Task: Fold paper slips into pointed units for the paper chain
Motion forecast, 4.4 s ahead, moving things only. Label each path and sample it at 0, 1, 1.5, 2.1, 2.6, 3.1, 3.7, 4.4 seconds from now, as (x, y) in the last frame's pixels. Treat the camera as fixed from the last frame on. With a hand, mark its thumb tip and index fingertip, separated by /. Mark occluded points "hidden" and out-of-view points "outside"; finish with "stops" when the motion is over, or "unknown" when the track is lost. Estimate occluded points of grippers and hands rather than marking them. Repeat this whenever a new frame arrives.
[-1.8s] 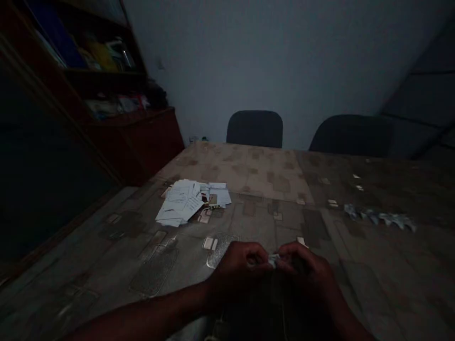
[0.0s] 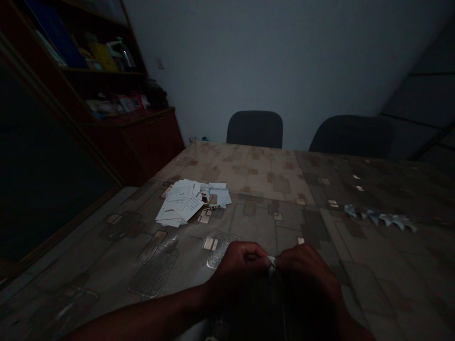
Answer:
small folded white paper slip: (272, 261) (276, 264) (273, 265) (271, 266) (271, 271) (271, 266) (270, 262) (271, 262)
left hand: (274, 263)/(271, 272) (275, 266)/(280, 270) (271, 264)/(270, 270) (263, 265)/(265, 269) (264, 266)/(268, 271) (267, 261)/(264, 264) stops

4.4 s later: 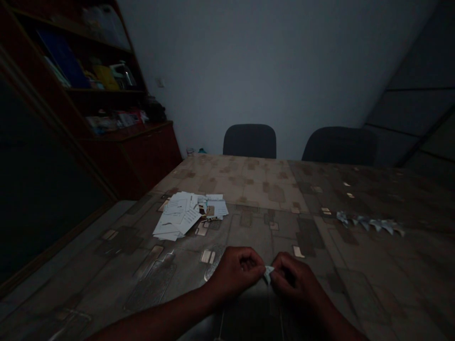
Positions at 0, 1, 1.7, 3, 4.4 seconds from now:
small folded white paper slip: (268, 273) (270, 260) (267, 263) (272, 270) (275, 275)
left hand: (265, 270)/(262, 273) (264, 265)/(262, 267) (264, 266)/(261, 269) (274, 273)/(267, 270) (275, 277)/(268, 273)
right hand: (272, 273)/(276, 282) (277, 258)/(279, 270) (272, 268)/(272, 264) (276, 261)/(276, 270) (275, 265)/(276, 273)

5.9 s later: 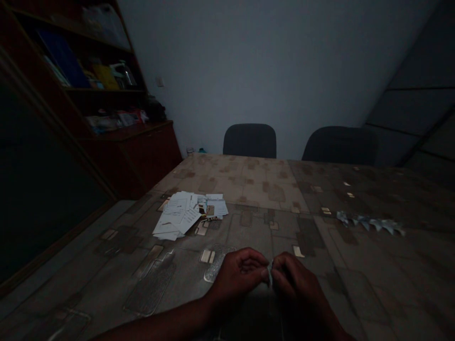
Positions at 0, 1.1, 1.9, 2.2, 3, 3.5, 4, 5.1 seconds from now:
left hand: (273, 273)/(266, 268) (270, 276)/(268, 272) (263, 272)/(264, 270) (267, 263)/(259, 261) (268, 263)/(261, 269) (267, 259)/(260, 269) (266, 261)/(262, 273) (267, 261)/(262, 272)
right hand: (274, 269)/(277, 280) (277, 274)/(279, 285) (276, 273)/(277, 283) (281, 265)/(282, 272) (275, 271)/(276, 277) (276, 272)/(271, 279) (275, 268)/(273, 280) (280, 270)/(278, 285)

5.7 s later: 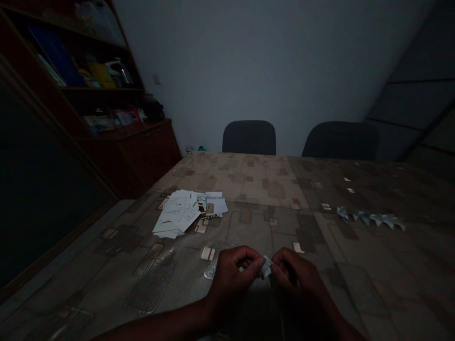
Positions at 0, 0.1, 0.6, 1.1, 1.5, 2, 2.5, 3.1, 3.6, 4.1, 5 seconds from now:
small folded white paper slip: (267, 267) (267, 267) (268, 265) stops
left hand: (263, 259)/(264, 270) (263, 260)/(264, 269) (265, 262)/(264, 265) (267, 257)/(262, 262) (266, 254)/(260, 260) (268, 255)/(259, 260) (269, 257)/(260, 257) (267, 259)/(263, 257) (270, 268)/(265, 256) (269, 263)/(263, 254) (267, 264)/(265, 259)
right hand: (273, 266)/(276, 275) (274, 267)/(276, 276) (277, 265)/(279, 274) (272, 267)/(272, 272) (272, 264)/(270, 271) (272, 266)/(276, 276) (273, 266)/(278, 276) (274, 260)/(281, 273) (275, 259)/(282, 274) (271, 264)/(279, 276) (272, 271)/(267, 251)

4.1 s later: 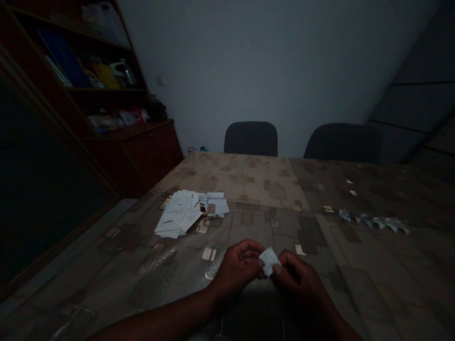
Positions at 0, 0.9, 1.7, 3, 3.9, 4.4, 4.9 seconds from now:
small folded white paper slip: (269, 260) (270, 263) (271, 271) (273, 277) (271, 275) (271, 283) (270, 275)
left hand: (271, 265)/(265, 256) (269, 265)/(266, 260) (265, 279)/(272, 264) (279, 284)/(273, 267) (271, 277)/(267, 269) (274, 272)/(268, 271) (272, 265)/(263, 265)
right hand: (272, 266)/(280, 278) (273, 272)/(268, 252) (279, 272)/(268, 265) (280, 272)/(273, 276) (274, 276)/(272, 275) (278, 271)/(274, 277) (273, 266)/(274, 268)

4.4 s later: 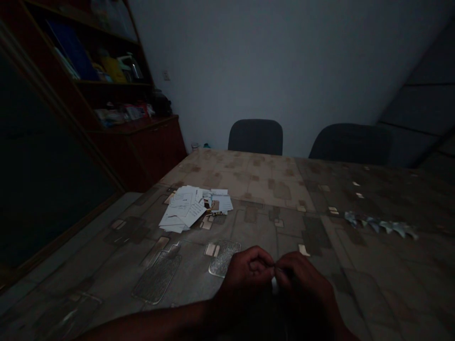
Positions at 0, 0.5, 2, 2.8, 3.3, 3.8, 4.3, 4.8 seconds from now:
small folded white paper slip: (274, 281) (273, 274) (275, 280) (273, 272) (273, 271) (274, 273) (272, 271) (273, 275)
left hand: (278, 271)/(272, 270) (276, 264)/(267, 263) (280, 274)/(270, 271) (270, 278)/(271, 264) (267, 276)/(270, 266) (273, 271)/(270, 266) (275, 267)/(270, 265) (277, 267)/(267, 266)
right hand: (282, 270)/(278, 276) (277, 265)/(278, 267) (280, 269)/(278, 274) (280, 270)/(277, 273) (282, 270)/(276, 273) (280, 267)/(276, 269) (280, 265)/(278, 269) (277, 265)/(279, 273)

